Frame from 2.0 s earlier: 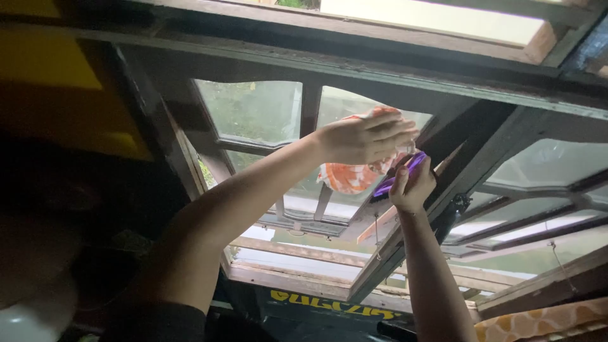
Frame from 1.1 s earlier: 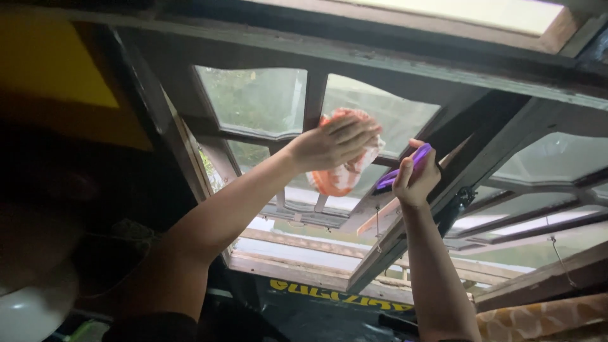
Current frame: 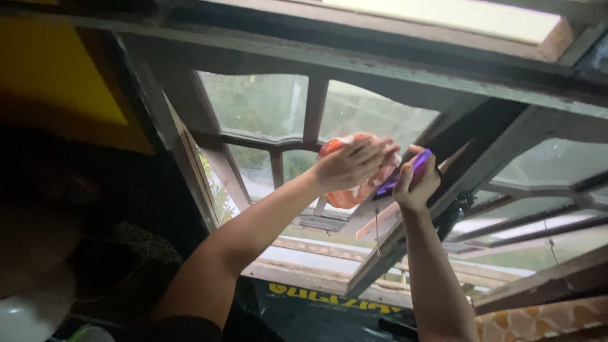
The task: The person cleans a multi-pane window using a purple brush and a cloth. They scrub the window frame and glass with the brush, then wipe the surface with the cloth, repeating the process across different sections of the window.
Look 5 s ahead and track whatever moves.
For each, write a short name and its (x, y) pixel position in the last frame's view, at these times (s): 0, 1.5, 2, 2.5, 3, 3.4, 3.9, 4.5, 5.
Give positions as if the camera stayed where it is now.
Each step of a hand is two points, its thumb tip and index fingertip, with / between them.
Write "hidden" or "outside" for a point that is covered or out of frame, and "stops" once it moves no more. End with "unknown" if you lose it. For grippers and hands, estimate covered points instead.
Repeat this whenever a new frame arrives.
orange and white checked cloth: (355, 173) (322, 149) (290, 183) (278, 177) (274, 181) (253, 174) (207, 159) stops
purple hand brush with black bristles: (404, 173) (398, 175) (393, 163) (369, 127) (358, 138) (326, 172) (269, 159) (251, 144) (231, 124)
left hand: (379, 170)/(388, 153) (334, 95)/(334, 80) (301, 169)/(297, 153) (282, 163)/(280, 142) (278, 164)/(278, 143) (256, 161)/(255, 142) (216, 135)/(208, 130) (211, 147)/(208, 131) (200, 158)/(196, 150)
right hand: (408, 166)/(410, 149) (405, 165)/(405, 159) (402, 153)/(401, 159) (376, 141)/(383, 140) (363, 139)/(365, 138) (328, 177)/(322, 164) (273, 168)/(259, 157) (248, 166)/(239, 152) (229, 145)/(240, 122)

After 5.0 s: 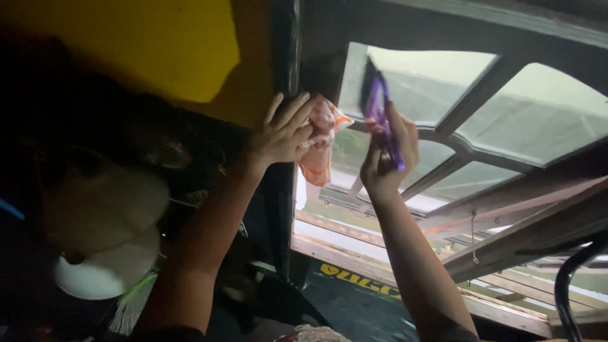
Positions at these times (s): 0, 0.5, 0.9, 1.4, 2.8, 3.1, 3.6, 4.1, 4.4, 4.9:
orange and white checked cloth: (319, 139) (320, 138) (319, 138) (321, 136) (414, 186) (427, 180) (411, 182) (407, 182) (409, 182) (401, 186)
purple hand brush with black bristles: (380, 106) (371, 156) (385, 166) (384, 174) (485, 191) (494, 210) (493, 207) (486, 214) (450, 196) (453, 199)
left hand: (314, 138)/(310, 130) (311, 139)/(313, 126) (312, 139)/(315, 126) (315, 138)/(314, 124) (430, 168)/(447, 160) (446, 162)/(454, 153) (436, 167)/(435, 177) (437, 171)/(433, 180) (441, 172)/(435, 179) (441, 178)/(436, 176)
right hand: (375, 130)/(390, 105) (367, 169)/(369, 155) (379, 180)/(374, 168) (382, 188)/(381, 175) (499, 211)/(490, 195) (482, 217)/(493, 214) (475, 212)/(490, 207) (472, 214)/(487, 210) (454, 212)/(465, 203) (439, 215)/(450, 205)

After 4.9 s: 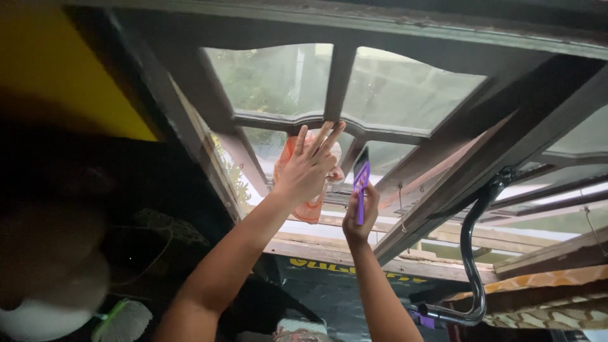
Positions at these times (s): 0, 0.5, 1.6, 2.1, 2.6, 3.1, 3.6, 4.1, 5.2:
orange and white checked cloth: (306, 177) (244, 178) (242, 182) (231, 191) (226, 186) (228, 184) (225, 181) (227, 186) (230, 185)
purple hand brush with black bristles: (362, 181) (302, 168) (318, 163) (264, 167) (269, 165) (268, 157) (243, 163) (284, 171) (285, 187)
left hand: (339, 164)/(336, 162) (248, 149)/(243, 149) (254, 151)/(248, 149) (233, 176)/(227, 166) (221, 176)/(215, 163) (224, 179)/(215, 165) (224, 177)/(215, 166) stops
right hand: (351, 197)/(360, 186) (295, 179)/(302, 170) (304, 171)/(317, 161) (260, 181)/(263, 170) (265, 175)/(271, 159) (266, 169)/(272, 159) (236, 169)/(240, 156) (274, 185)/(287, 172) (278, 200)/(285, 191)

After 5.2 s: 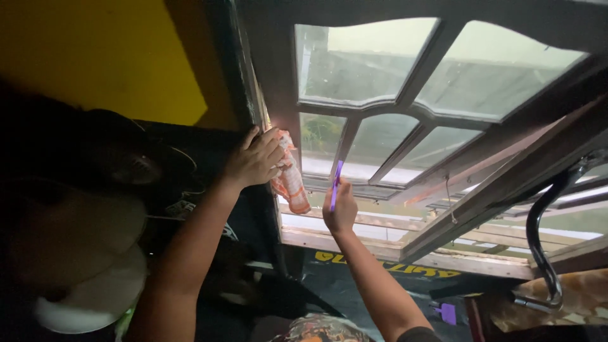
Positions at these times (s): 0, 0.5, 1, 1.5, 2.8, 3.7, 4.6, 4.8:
purple hand brush with black bristles: (337, 177) (330, 171) (332, 165) (333, 175) (317, 155) (312, 169) (328, 182) (351, 184)
right hand: (330, 190)/(337, 180) (324, 181)/(328, 175) (327, 172)/(330, 170) (329, 185)/(336, 175) (307, 161)/(310, 157) (312, 182)/(311, 171) (314, 180)/(329, 180) (338, 185)/(346, 186)

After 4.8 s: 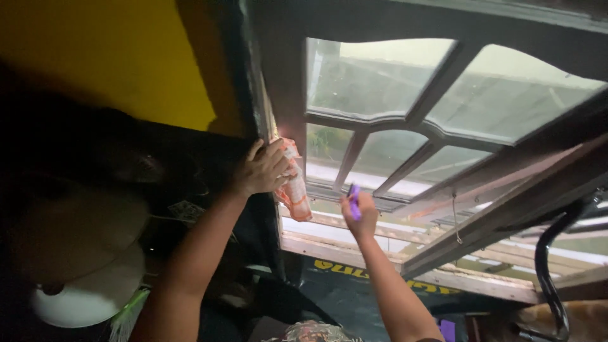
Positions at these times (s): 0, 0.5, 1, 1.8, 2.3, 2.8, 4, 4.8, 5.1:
orange and white checked cloth: (294, 181) (295, 178) (342, 197) (341, 188) (350, 187) (349, 190) (342, 196) stops
purple hand brush with black bristles: (353, 198) (369, 186) (372, 179) (381, 186) (376, 179) (385, 176) (410, 176) (382, 180) (384, 163)
left hand: (293, 175)/(283, 164) (294, 172)/(283, 167) (350, 153)/(341, 148) (341, 164)/(337, 154) (342, 164)/(340, 154) (343, 163)/(340, 156) (339, 166)/(337, 157) (338, 168)/(337, 157) (343, 165)/(336, 157)
right hand: (341, 198)/(349, 200) (367, 188)/(369, 186) (369, 182)/(369, 178) (378, 188)/(377, 184) (373, 179)/(373, 179) (381, 175)/(381, 171) (401, 180)/(400, 172) (376, 188)/(373, 187) (375, 177)/(374, 171)

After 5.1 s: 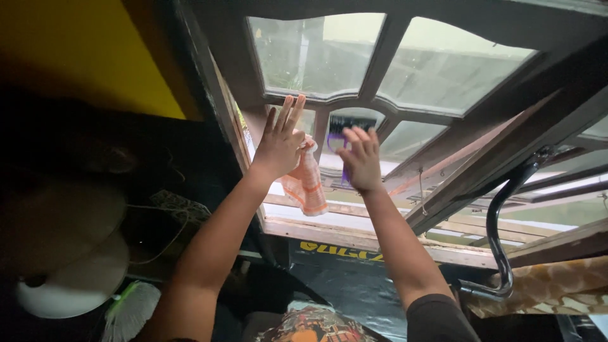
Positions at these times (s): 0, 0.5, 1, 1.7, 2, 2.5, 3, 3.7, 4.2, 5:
orange and white checked cloth: (306, 180) (305, 176) (306, 178) (306, 180) (308, 178) (306, 179) (295, 207) (185, 171) (215, 158) (217, 158)
purple hand brush with black bristles: (346, 143) (362, 140) (354, 144) (359, 146) (362, 142) (326, 155) (340, 149) (299, 158) (276, 154) (269, 164)
left hand: (307, 145)/(299, 138) (306, 147)/(298, 140) (301, 149)/(299, 139) (308, 147)/(301, 139) (306, 148)/(301, 139) (302, 150)/(301, 140) (267, 192)/(270, 197) (196, 142)/(184, 135) (236, 132)/(202, 110) (238, 133)/(208, 114)
right hand: (337, 156)/(337, 151) (354, 153)/(351, 146) (346, 141)/(356, 124) (361, 145)/(370, 138) (361, 144)/(384, 130) (323, 161)/(324, 162) (333, 155)/(333, 159) (298, 165)/(295, 166) (277, 157)/(275, 161) (267, 165)/(270, 156)

